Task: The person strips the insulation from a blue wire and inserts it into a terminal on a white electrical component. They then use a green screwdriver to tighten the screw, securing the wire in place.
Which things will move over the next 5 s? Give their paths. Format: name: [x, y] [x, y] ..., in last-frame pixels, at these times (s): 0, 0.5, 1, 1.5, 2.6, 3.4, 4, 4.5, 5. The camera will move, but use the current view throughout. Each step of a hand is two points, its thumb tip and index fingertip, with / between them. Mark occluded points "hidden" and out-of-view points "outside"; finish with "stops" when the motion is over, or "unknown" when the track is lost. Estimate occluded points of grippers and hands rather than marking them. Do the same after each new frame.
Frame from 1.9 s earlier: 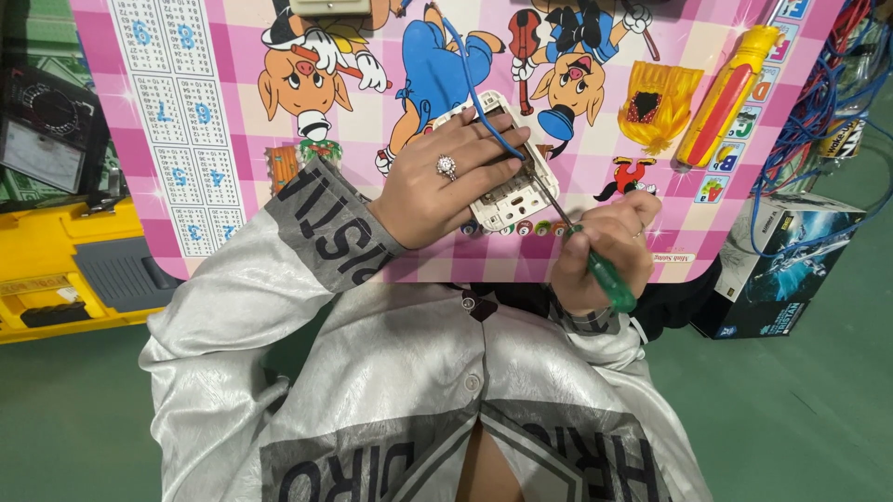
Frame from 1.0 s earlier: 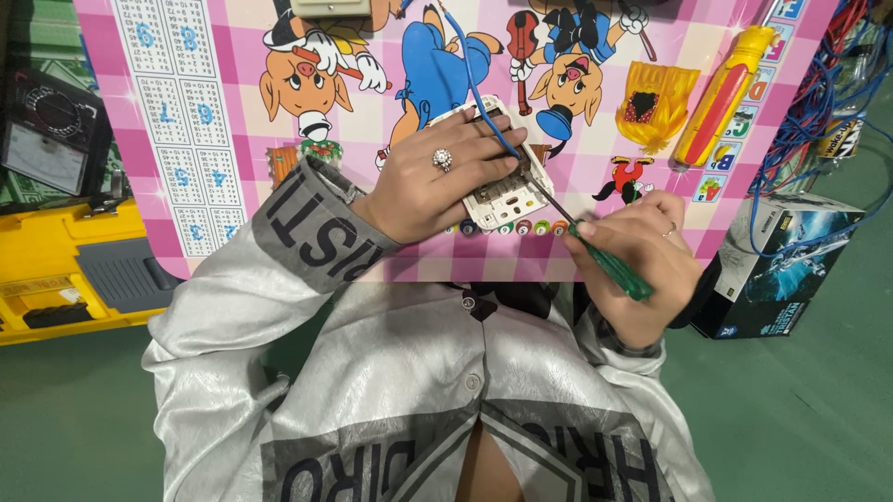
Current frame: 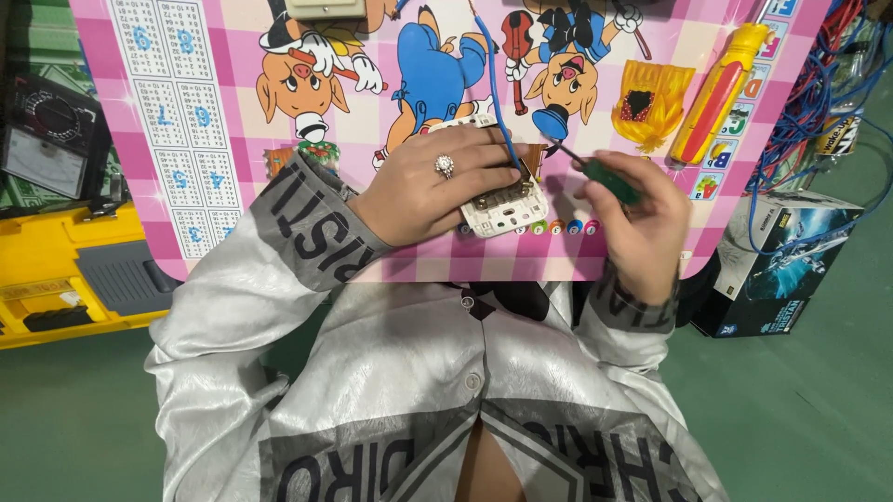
white electrical socket: [494, 181] [494, 184] [497, 193] [494, 194] [492, 194] [490, 211] stops
short blue wire: [495, 95] [501, 97] [509, 101] [515, 107] [514, 110] [499, 118] stops
green-handled screwdriver: [589, 167] [568, 179] [584, 180] [572, 158] [577, 135] stops
left hand: [491, 200]/[518, 174] [481, 208]/[519, 178] [491, 193]/[513, 178] [496, 205]/[512, 185] [495, 206]/[511, 187] [497, 224]/[508, 215] [500, 215]/[507, 201] [495, 209]/[508, 196] [497, 217]/[512, 199]
right hand: [597, 182]/[606, 155] [527, 199]/[536, 185] [538, 186]/[549, 186] [560, 167]/[570, 158] [564, 156]/[574, 147] [530, 153]/[524, 154] [533, 150]/[524, 143] [537, 152]/[538, 150] [553, 220]/[562, 211]

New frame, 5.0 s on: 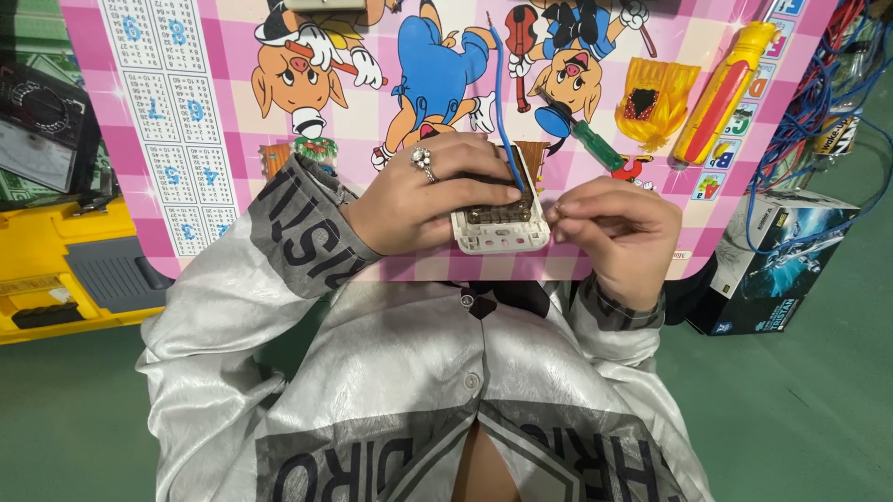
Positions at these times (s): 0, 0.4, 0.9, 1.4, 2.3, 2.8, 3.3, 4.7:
white electrical socket: [498, 206] [501, 222] [506, 222] [502, 218] [486, 221] [496, 196] [498, 186] [513, 158]
short blue wire: [500, 112] [536, 135] [545, 139] [548, 140] [520, 216] [495, 253] [473, 244] [464, 230]
left hand: [499, 215]/[515, 197] [505, 215]/[523, 199] [503, 211]/[526, 194] [499, 226]/[523, 178] [487, 244]/[523, 178] [477, 218]/[534, 157] [480, 205]/[535, 163] [482, 175]/[509, 149]
right hand: [556, 219]/[565, 210] [534, 221]/[536, 212] [537, 225]/[529, 219] [527, 224]/[520, 221] [521, 229]/[523, 230] [494, 235]/[507, 237] [493, 218]/[501, 222] [487, 188]/[495, 190]

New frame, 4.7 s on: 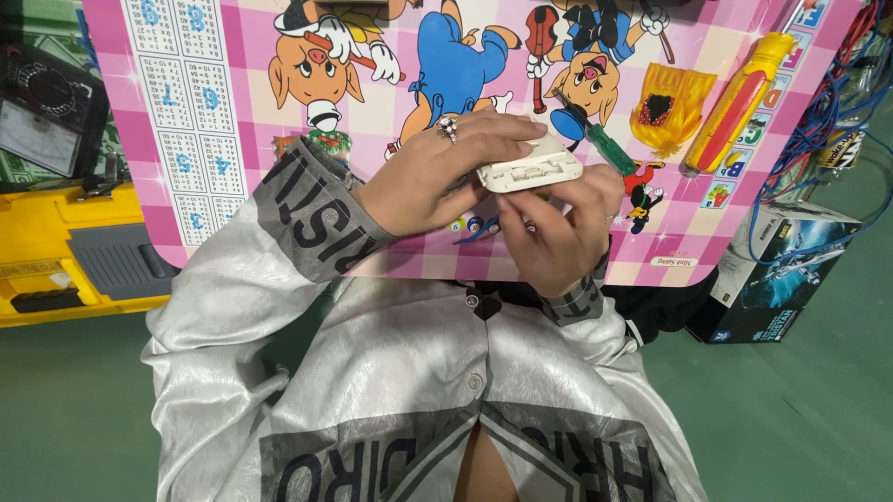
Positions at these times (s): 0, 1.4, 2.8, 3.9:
green-handled screwdriver: [596, 134] [596, 134] [596, 134] [598, 238]
right hand: [502, 190]/[511, 193] [502, 191]/[515, 194] [527, 211]/[529, 191] [628, 278]/[659, 251]

